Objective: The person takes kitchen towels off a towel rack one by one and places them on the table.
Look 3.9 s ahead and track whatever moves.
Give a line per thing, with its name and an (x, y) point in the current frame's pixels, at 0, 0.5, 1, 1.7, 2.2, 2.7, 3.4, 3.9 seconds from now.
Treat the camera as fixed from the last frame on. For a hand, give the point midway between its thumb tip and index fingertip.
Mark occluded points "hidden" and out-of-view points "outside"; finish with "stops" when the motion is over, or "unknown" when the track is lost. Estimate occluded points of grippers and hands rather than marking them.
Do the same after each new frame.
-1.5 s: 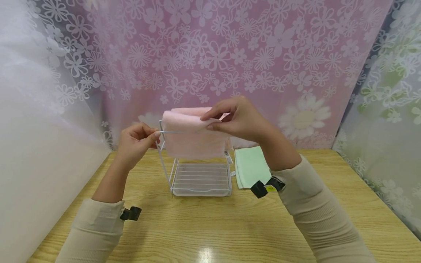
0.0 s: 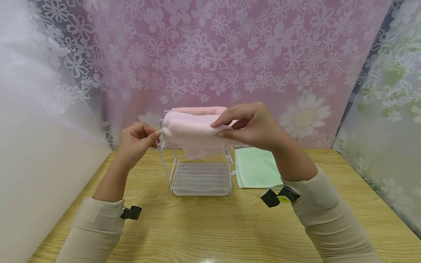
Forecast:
pink towel: (197, 134) (200, 134) (205, 135) (217, 135) (221, 136) (229, 137) (248, 137) (269, 168)
right hand: (222, 132) (229, 134) (239, 129) (252, 128) (257, 128) (264, 128) (282, 126) (286, 136)

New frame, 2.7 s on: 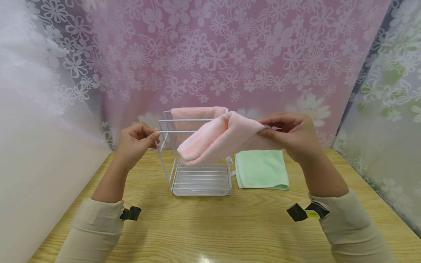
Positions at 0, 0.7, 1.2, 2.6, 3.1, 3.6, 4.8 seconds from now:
pink towel: (228, 137) (247, 137) (269, 168) (286, 174) (298, 174) (311, 177) (332, 178)
right hand: (264, 128) (282, 126) (286, 136) (301, 149) (311, 149) (321, 150) (347, 155)

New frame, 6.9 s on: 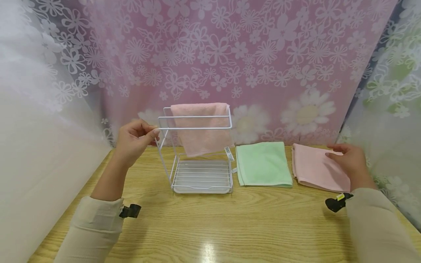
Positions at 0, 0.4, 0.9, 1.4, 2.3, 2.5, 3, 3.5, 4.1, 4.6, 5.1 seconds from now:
right hand: (330, 148) (326, 150) (320, 148) (311, 148) (295, 147) (291, 147) (283, 145) (273, 143) (263, 142) (258, 137) (254, 127)

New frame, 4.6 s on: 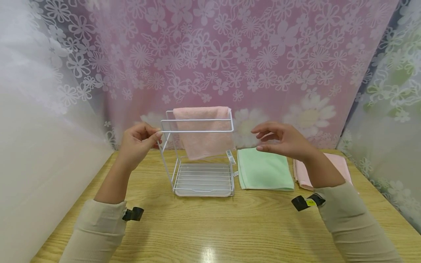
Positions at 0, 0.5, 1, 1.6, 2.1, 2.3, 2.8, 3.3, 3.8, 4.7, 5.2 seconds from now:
right hand: (260, 141) (255, 130) (248, 121) (236, 114) (228, 110) (224, 109) (218, 108) (213, 109) (211, 110) (210, 106) (211, 102)

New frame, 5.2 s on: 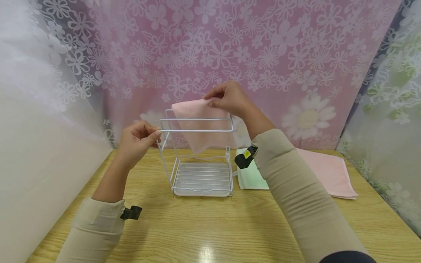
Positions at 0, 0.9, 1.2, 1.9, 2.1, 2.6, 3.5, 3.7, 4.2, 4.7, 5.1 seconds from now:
pink towel with white tag: (203, 124) (203, 123) (203, 123) (203, 119) (203, 119) (202, 117) (202, 116) (202, 117) (203, 116) (205, 117) (210, 117)
right hand: (212, 101) (213, 103) (214, 104) (216, 105) (216, 106) (217, 107) (219, 111) (220, 113) (223, 114) (226, 116) (234, 117)

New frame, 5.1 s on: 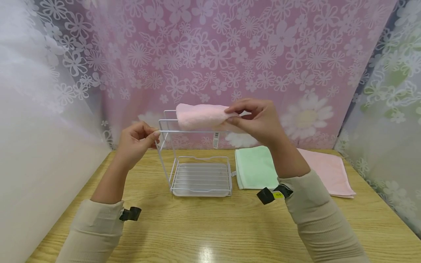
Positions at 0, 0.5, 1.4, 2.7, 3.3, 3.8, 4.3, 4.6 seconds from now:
pink towel with white tag: (208, 118) (217, 118) (230, 116) (257, 109) (265, 115) (279, 146) (271, 158) (265, 165)
right hand: (232, 117) (244, 116) (262, 113) (296, 102) (303, 107) (297, 122) (287, 135) (282, 143)

